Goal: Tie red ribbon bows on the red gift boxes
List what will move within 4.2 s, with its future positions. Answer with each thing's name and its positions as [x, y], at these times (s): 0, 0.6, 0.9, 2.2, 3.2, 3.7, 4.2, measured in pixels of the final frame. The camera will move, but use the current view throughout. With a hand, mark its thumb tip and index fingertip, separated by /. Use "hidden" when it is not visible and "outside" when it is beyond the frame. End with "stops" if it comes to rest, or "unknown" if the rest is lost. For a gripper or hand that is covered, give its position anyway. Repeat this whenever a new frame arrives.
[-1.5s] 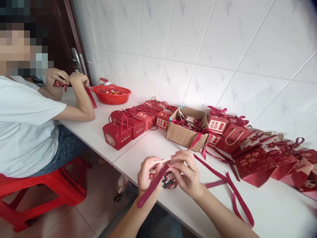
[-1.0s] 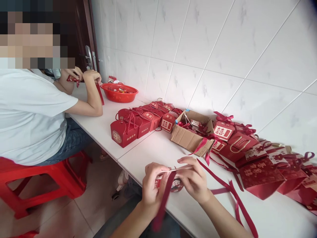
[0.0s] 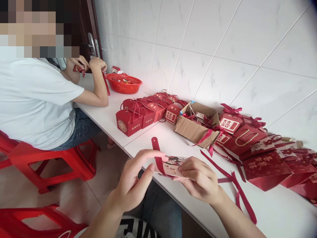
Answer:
red gift box with cartoon couple print: [173, 167] [175, 166] [176, 166] [181, 160] [179, 153] [205, 140] outside
dark red handle strap: [158, 157] [163, 166] [165, 168] [169, 182] [167, 159] [200, 127] outside
left hand: [155, 165]/[165, 157] [166, 162]/[169, 158] [167, 163]/[170, 160] [165, 174]/[173, 166] [166, 158]/[173, 156] unknown
right hand: [178, 179]/[181, 180] [177, 176]/[179, 178] [177, 175]/[179, 178] [179, 174]/[176, 180] [177, 162]/[178, 165] [201, 135]/[212, 145] outside

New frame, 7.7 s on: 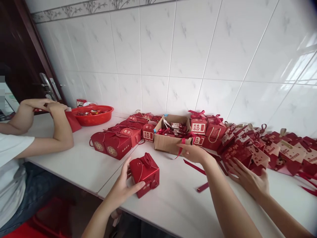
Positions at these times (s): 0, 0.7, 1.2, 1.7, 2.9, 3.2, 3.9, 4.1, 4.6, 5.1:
small red cube gift box with cord handle: [145, 175] [151, 176] [153, 174] [160, 181] [160, 183] [160, 184] [160, 184] stops
red satin ribbon: [181, 147] [201, 159] [239, 181] [200, 198] [191, 185] [193, 185] [184, 190] [185, 189] [194, 188] [184, 189]
left hand: [142, 178]/[132, 156] [149, 153]/[146, 157] [151, 175]/[149, 164] [156, 178]/[160, 166] [156, 180]/[162, 167] [156, 181]/[161, 167] [159, 171]/[161, 170] [158, 174]/[161, 175] [160, 176]/[162, 174] [161, 174]/[163, 169]

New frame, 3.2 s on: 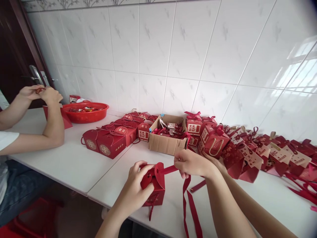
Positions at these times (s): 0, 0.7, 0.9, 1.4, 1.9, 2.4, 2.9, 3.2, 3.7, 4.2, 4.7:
small red cube gift box with cord handle: [153, 184] [153, 185] [154, 185] [156, 186] [156, 185] [156, 186] [151, 189] [151, 188] [153, 188] [154, 192] [156, 191]
red satin ribbon: [186, 185] [177, 191] [178, 190] [187, 189] [177, 189] [176, 190] [168, 193] [167, 187] [166, 170] [147, 175] [150, 172]
left hand: [149, 182]/[155, 167] [152, 171]/[154, 171] [152, 174]/[154, 176] [153, 177]/[156, 174] [154, 175]/[156, 170] [155, 169]/[157, 172] [154, 152]/[156, 156] [147, 171]/[149, 166] [137, 179]/[137, 175] [138, 183]/[139, 177] [140, 172]/[137, 184]
right hand: [180, 167]/[182, 172] [167, 170]/[170, 174] [168, 169]/[171, 173] [172, 169]/[178, 173] [166, 171]/[170, 174] [165, 173]/[171, 177] [156, 165]/[153, 170] [167, 149]/[172, 163] [163, 151]/[168, 162] [144, 167]/[148, 178] [146, 167]/[149, 175]

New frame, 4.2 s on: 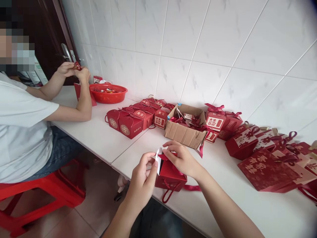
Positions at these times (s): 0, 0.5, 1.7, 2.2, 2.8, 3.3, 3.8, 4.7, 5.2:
small red cube gift box with cord handle: [171, 174] [172, 173] [170, 173] [169, 171] [169, 171] [176, 168] [192, 164] [184, 146] [190, 147]
red satin ribbon: [166, 157] [168, 155] [179, 159] [169, 160] [171, 159] [179, 154] [199, 152] [191, 132] [195, 132]
left hand: [158, 162]/[158, 158] [159, 153]/[155, 164] [158, 158]/[151, 169] [153, 159]/[145, 171] [136, 169]/[132, 181] [162, 122]/[152, 135] unknown
right hand: [164, 149]/[166, 160] [165, 150]/[166, 158] [181, 163]/[182, 161] [178, 157]/[190, 163] [207, 154]/[220, 160] [208, 129]/[202, 140] [220, 126]/[213, 131] [223, 125]/[221, 116] [217, 117]/[219, 106]

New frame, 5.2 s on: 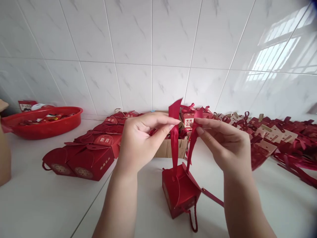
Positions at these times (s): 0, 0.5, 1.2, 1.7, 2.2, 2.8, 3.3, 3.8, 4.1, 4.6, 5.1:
small red cube gift box with cord handle: [180, 191] [179, 185] stops
red satin ribbon: [180, 165] [181, 165] [181, 165] [183, 164] [197, 136] [196, 138] [188, 146] [189, 137] [184, 145] [179, 174] [177, 169]
left hand: [175, 124]/[179, 122] [172, 120]/[175, 116] [172, 119]/[164, 114] [176, 116]/[161, 110] [193, 130]/[193, 131] [195, 138]/[192, 135] [187, 142]/[184, 146] [192, 139]/[187, 151] [157, 152]/[152, 143] [131, 190]/[125, 191] [170, 175]/[165, 165]
right hand: [199, 133]/[197, 120] [208, 127]/[210, 118] [212, 125]/[215, 120] [211, 125]/[215, 125] [203, 127]/[204, 121] [200, 131]/[195, 130] [196, 152]/[188, 152] [198, 138]/[189, 136] [222, 143]/[217, 142] [237, 184]/[235, 189] [188, 167]/[190, 172]

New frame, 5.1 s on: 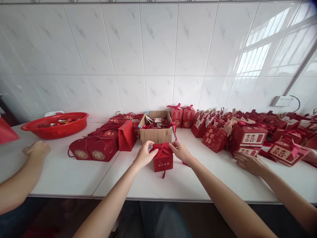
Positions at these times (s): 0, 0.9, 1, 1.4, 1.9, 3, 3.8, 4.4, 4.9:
left hand: [157, 149]/[155, 145] [155, 147]/[148, 155] [153, 147]/[147, 155] [156, 148]/[147, 155] [157, 149]/[148, 153] [157, 149]/[152, 154] [159, 143]/[159, 142] [164, 140]/[164, 141] [163, 141]/[164, 142]
right hand: [169, 145]/[172, 149] [171, 148]/[178, 153] [172, 147]/[179, 151] [172, 144]/[176, 154] [168, 141]/[168, 148] [168, 143]/[170, 143] [164, 146]/[165, 140] [165, 154]/[169, 148] [164, 146]/[163, 147]

